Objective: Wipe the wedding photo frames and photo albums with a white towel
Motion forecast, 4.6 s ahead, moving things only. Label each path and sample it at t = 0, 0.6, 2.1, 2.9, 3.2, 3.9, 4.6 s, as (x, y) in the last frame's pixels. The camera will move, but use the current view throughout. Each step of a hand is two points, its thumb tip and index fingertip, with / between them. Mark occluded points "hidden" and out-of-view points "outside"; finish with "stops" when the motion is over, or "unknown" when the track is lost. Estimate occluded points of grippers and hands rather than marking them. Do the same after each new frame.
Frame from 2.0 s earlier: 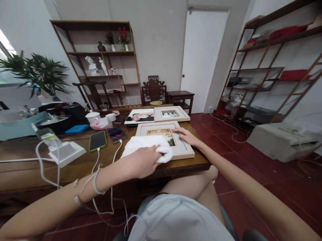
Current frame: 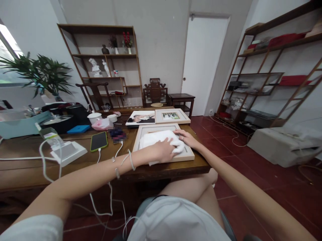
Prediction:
white folded towel: (161, 141) (165, 141) (144, 148) (144, 144) (144, 137) (151, 149) (153, 138)
left hand: (177, 154)/(176, 151) (181, 149)/(180, 148) (153, 160)/(155, 161) (155, 154)/(155, 154) (158, 145)/(158, 142) (165, 162)/(166, 161) (166, 150)/(165, 149)
right hand: (180, 138)/(173, 133) (180, 129)/(176, 125) (181, 139)/(173, 133) stops

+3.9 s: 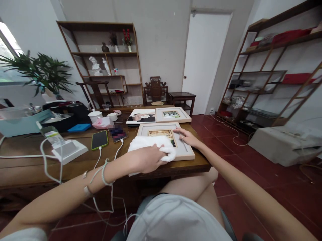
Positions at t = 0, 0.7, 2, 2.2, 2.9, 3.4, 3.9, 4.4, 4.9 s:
white folded towel: (152, 147) (153, 137) (163, 145) (160, 132) (164, 144) (165, 129) (154, 127) (143, 125) (146, 145)
left hand: (166, 161)/(166, 159) (167, 149)/(166, 147) (177, 159)/(178, 156) (172, 143)/(174, 139) (180, 155)/(176, 155) (177, 139)/(178, 139) unknown
right hand: (181, 138)/(173, 131) (181, 138)/(173, 131) (181, 137)/(173, 131) (180, 137)/(173, 130) (179, 134)/(174, 130) (182, 126)/(177, 122) (181, 139)/(173, 136) stops

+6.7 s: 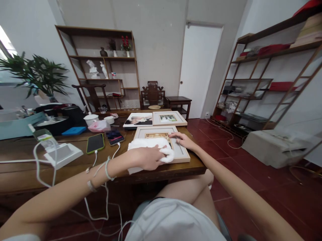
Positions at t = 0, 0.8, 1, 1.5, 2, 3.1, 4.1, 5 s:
white folded towel: (150, 149) (158, 147) (156, 139) (154, 140) (155, 128) (127, 129) (131, 148) (132, 146)
wooden frame with golden-toned wedding photo: (158, 142) (158, 142) (158, 143) (158, 143) (158, 143) (162, 142) (176, 141) (202, 143)
left hand: (163, 163)/(164, 162) (169, 161)/(171, 160) (165, 150)/(169, 149) (163, 151)/(165, 151) (163, 139)/(169, 135) (122, 140)/(133, 138) (146, 134)/(146, 136) (162, 127)/(164, 125)
right hand: (178, 142)/(170, 138) (178, 141)/(170, 137) (178, 141)/(170, 137) (178, 141)/(170, 135) (175, 133)/(172, 127) (182, 141)/(178, 129) (199, 149)/(199, 148) (230, 143)/(229, 143)

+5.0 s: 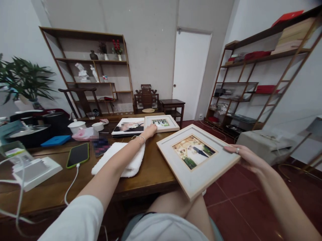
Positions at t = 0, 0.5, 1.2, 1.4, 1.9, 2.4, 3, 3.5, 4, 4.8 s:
white folded towel: (121, 159) (121, 159) (121, 159) (121, 159) (121, 159) (121, 159) (117, 159) (119, 154) (133, 144) (131, 143)
wooden frame with golden-toned wedding photo: (194, 152) (183, 136) (172, 121) (167, 123) (163, 124) (160, 124) stops
wooden frame with green garden wedding photo: (160, 123) (164, 129) (165, 146) (164, 145) (165, 145) (165, 146) (169, 148) (168, 149) (160, 151) (155, 150)
left hand: (155, 133)/(156, 131) (159, 138)/(161, 138) (155, 169)/(163, 170) (155, 173)/(163, 172) (159, 175)/(162, 174) (156, 180)/(163, 173) (134, 175)/(135, 171) (122, 165)/(130, 159) (132, 151)/(141, 146) (136, 149)/(142, 148)

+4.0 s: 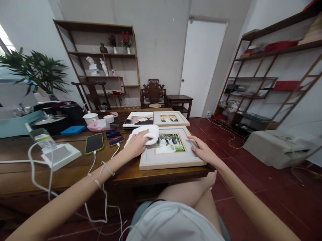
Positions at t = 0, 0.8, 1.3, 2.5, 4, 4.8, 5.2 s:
white folded towel: (143, 136) (141, 134) (142, 126) (129, 120) (140, 128) (140, 142) (141, 129)
wooden frame with green garden wedding photo: (170, 143) (165, 142) stops
left hand: (143, 142)/(151, 138) (146, 141)/(152, 140) (144, 133)/(150, 129) (131, 113)/(129, 113) (143, 133)/(148, 132) (146, 149)/(151, 148) (143, 134)/(149, 134)
right hand: (193, 147)/(187, 137) (185, 143)/(176, 137) (184, 145)/(176, 139) stops

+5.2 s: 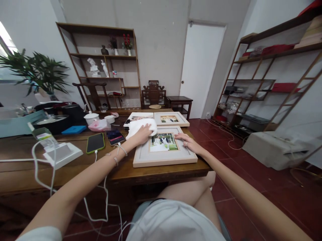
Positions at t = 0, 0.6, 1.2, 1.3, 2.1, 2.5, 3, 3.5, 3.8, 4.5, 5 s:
white folded towel: (141, 129) (146, 142) (145, 139) (146, 146) (144, 142) (145, 138) (144, 140) (146, 130) (148, 136) (152, 129) (160, 146)
left hand: (144, 134)/(150, 134) (153, 151)/(159, 151) (151, 146)/(155, 148) (151, 156)/(155, 157) (152, 152)/(155, 153) (152, 146)/(157, 144) (152, 148)/(156, 149) (152, 138)/(157, 136) (156, 143)/(159, 145) (158, 136)/(163, 134) (168, 157)/(172, 156)

